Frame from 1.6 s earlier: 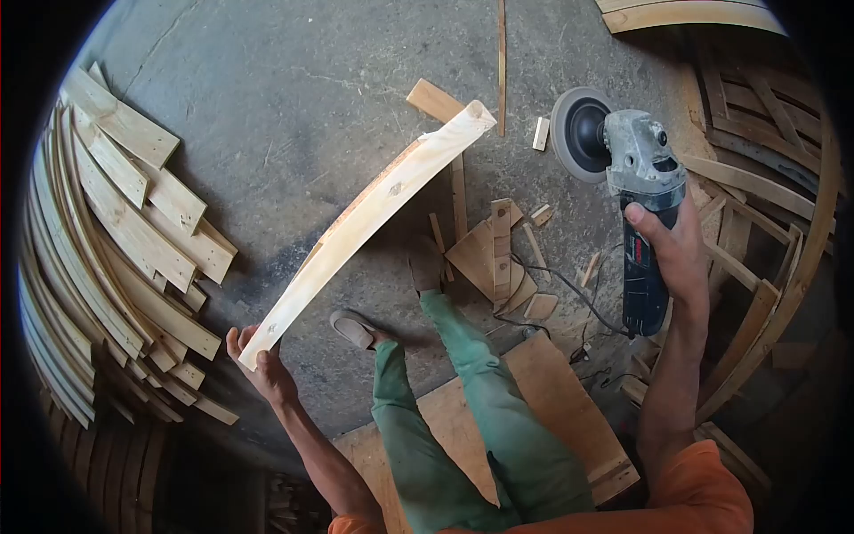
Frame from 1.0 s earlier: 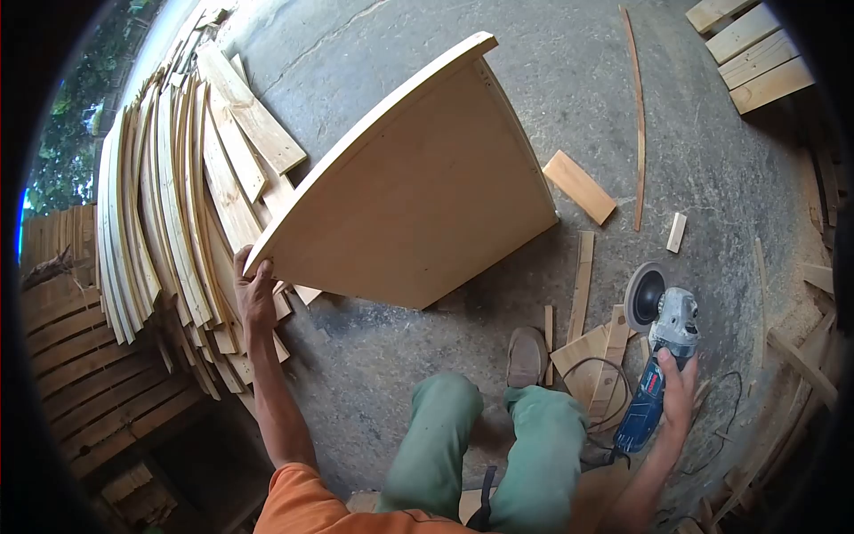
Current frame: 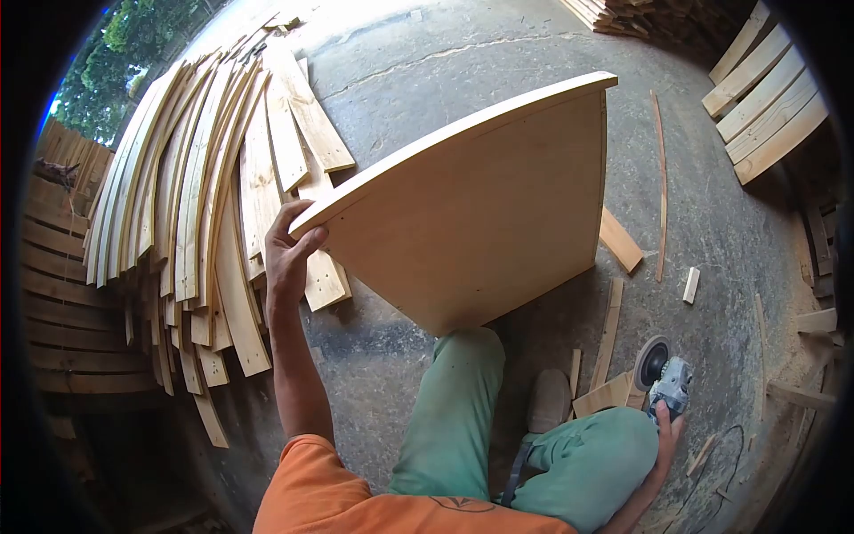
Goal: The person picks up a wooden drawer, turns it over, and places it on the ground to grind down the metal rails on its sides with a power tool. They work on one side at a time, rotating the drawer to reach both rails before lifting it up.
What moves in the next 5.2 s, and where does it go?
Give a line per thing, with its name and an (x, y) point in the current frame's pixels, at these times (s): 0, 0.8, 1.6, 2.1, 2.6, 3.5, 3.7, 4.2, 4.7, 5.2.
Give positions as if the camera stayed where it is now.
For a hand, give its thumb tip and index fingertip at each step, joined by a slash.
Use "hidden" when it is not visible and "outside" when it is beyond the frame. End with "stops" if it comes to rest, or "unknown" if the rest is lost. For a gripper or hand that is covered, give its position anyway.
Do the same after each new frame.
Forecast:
wooden drawer with metal rails: (474, 214) (451, 241) (488, 223) (464, 235) (447, 317) (439, 279) (475, 230) (467, 226) (464, 260) (462, 283)
blue and silver angle grinder: (667, 387) (656, 403) (658, 423) (655, 424) (660, 405) (660, 409) (661, 412) (656, 418) (663, 405) (663, 405)
left hand: (326, 228)/(316, 204) (319, 247)/(313, 214) (413, 175)/(368, 175) (371, 183)/(373, 196) (476, 341)/(490, 290) (426, 256)/(412, 226) (419, 192)/(390, 178) (376, 175)/(375, 187) (363, 233)/(368, 247) (363, 277)/(377, 286)
right hand: (662, 404)/(673, 395) (635, 413)/(649, 398) (648, 439)/(659, 426) (648, 439)/(656, 431) (635, 430)/(650, 411) (641, 433)/(651, 418) (651, 428)/(658, 417) (652, 428)/(658, 421) (655, 419)/(662, 414) (655, 421)/(665, 417)

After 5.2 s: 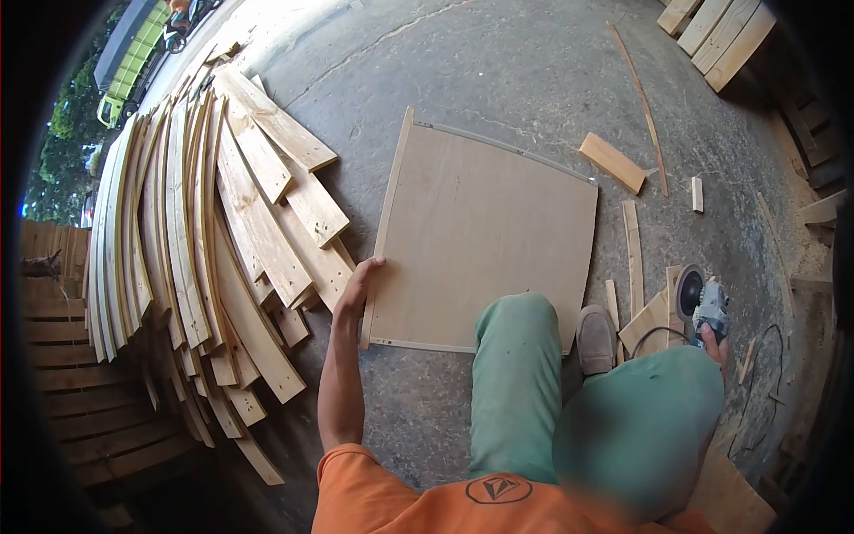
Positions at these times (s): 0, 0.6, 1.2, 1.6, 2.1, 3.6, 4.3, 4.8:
wooden drawer with metal rails: (483, 238) (456, 244) (437, 246) outside (523, 160) (501, 203) (494, 191) (507, 141)
blue and silver angle grinder: (709, 310) (713, 307) (718, 315) (729, 328) (731, 342) (673, 312) (683, 304) (689, 301)
left hand: (381, 258)/(396, 266) (368, 245)/(400, 250) (375, 260)/(392, 238) (398, 176)/(376, 146) (460, 237)/(464, 211) (421, 205)/(391, 183) (402, 187)/(400, 191) (454, 200)/(452, 202)
right hand: (708, 326)/(713, 323) (680, 330)/(691, 321) (695, 324)/(701, 316) (724, 349)/(726, 336) (727, 356)/(726, 347) (672, 309)/(679, 302) (684, 303)/(688, 296) (687, 302)/(691, 291)

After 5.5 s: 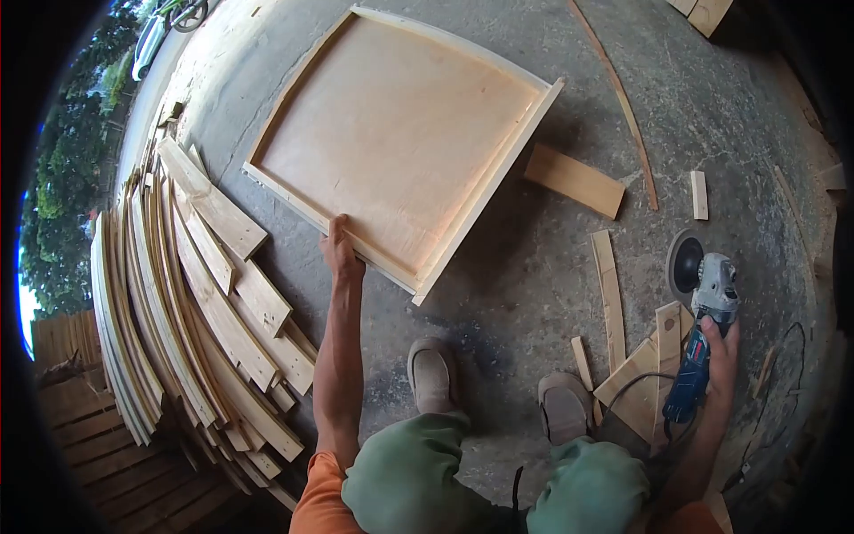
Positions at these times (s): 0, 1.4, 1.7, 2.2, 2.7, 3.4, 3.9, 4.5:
blue and silver angle grinder: (709, 314) (398, 251) (393, 244) (388, 254) (383, 257) (379, 257) (409, 220) (464, 164)
left hand: (340, 215)/(345, 217) (331, 175)/(300, 172) (332, 182)/(308, 175) stops
right hand: (708, 320)/(716, 297) (381, 268)/(412, 228) (378, 268)/(407, 221) (376, 275)/(400, 231) (371, 277)/(396, 230) (368, 276)/(388, 228) (394, 240)/(421, 199) (443, 181)/(479, 152)

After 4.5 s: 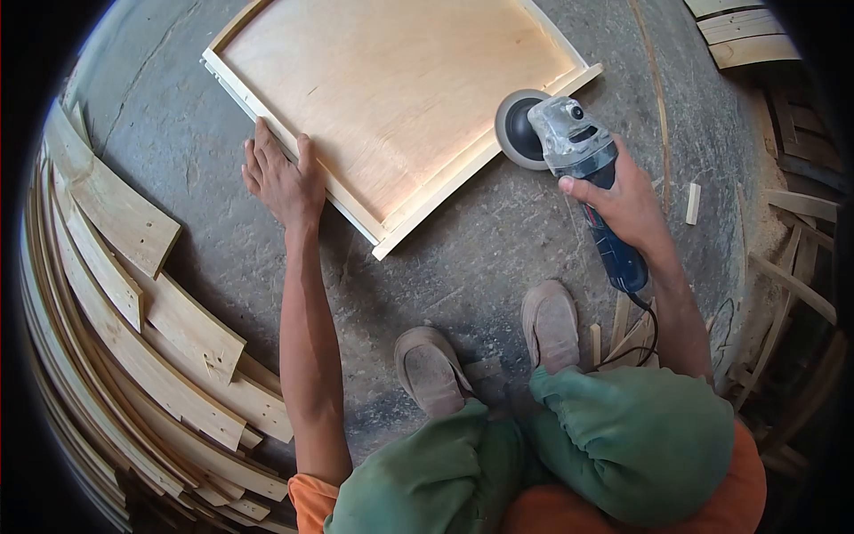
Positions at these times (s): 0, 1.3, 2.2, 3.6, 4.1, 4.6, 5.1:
blue and silver angle grinder: (584, 163) (650, 102) (642, 116) (641, 110) (638, 108) (641, 109) (582, 154)
right hand: (565, 183)/(591, 148) (639, 105)/(650, 91) (634, 126)/(644, 104) (636, 125)/(642, 102) (633, 119)/(641, 99) (633, 121)/(642, 99) (576, 180)/(592, 127)

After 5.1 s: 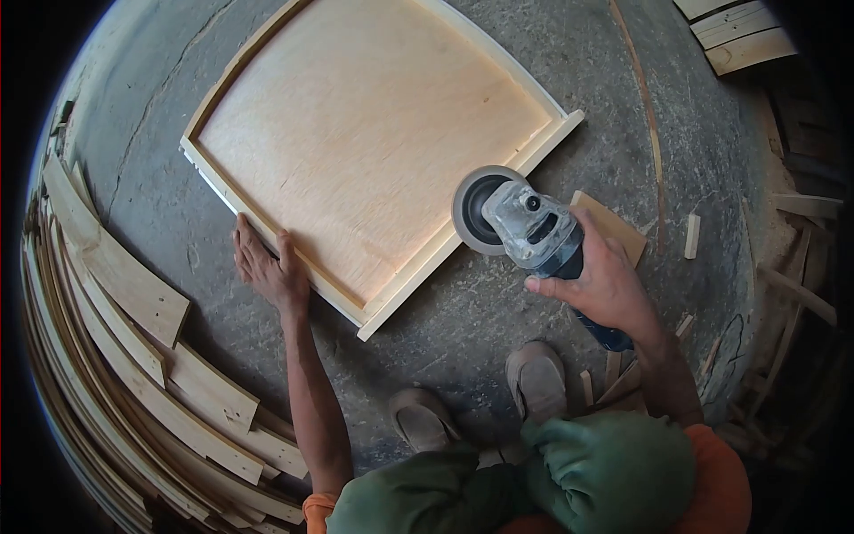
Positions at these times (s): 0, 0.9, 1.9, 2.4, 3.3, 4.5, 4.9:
blue and silver angle grinder: (544, 247) (416, 371) (419, 361) (467, 321) (415, 355) (614, 174) (663, 133)
right hand: (533, 281)/(559, 209) (406, 397)/(419, 330) (415, 393)/(430, 325) (460, 359)/(484, 286) (426, 386)/(436, 315) (601, 204)/(621, 155) (651, 140)/(662, 113)

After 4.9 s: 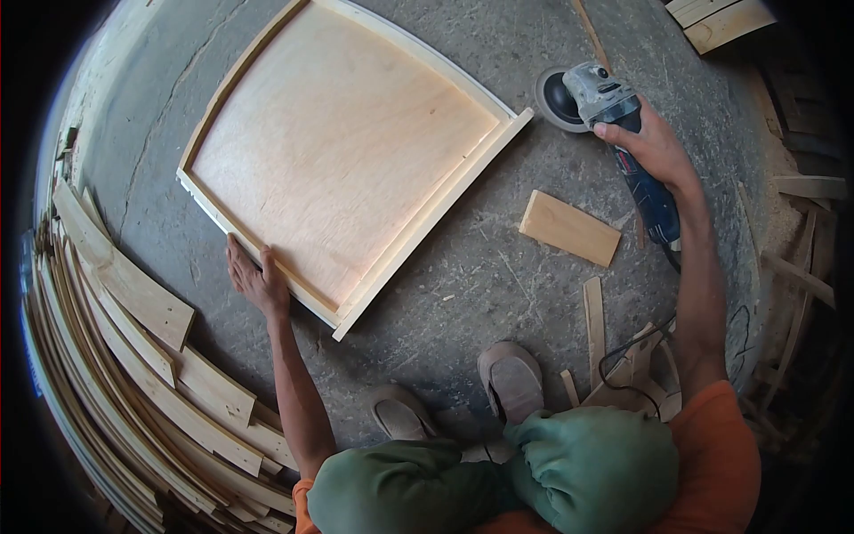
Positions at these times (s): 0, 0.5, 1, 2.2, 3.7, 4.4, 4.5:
wooden drawer with metal rails: (340, 150) (337, 155) (246, 147) (215, 71) (185, 210) (272, 179) (271, 189)
blue and silver angle grinder: (617, 120) (661, 233) (641, 343) (625, 355) (688, 322) (675, 327) (673, 299)
left hand: (265, 248)/(230, 237) (320, 318)/(319, 294) (198, 382)/(167, 317) (130, 338)/(122, 291) (77, 386)/(82, 333) (261, 319)/(255, 334) (248, 349)/(268, 333)
right hand: (598, 130)/(618, 99) (656, 240)/(666, 204) (643, 356)/(653, 303) (622, 372)/(633, 314) (694, 346)/(699, 305) (680, 347)/(679, 310) (683, 320)/(683, 283)

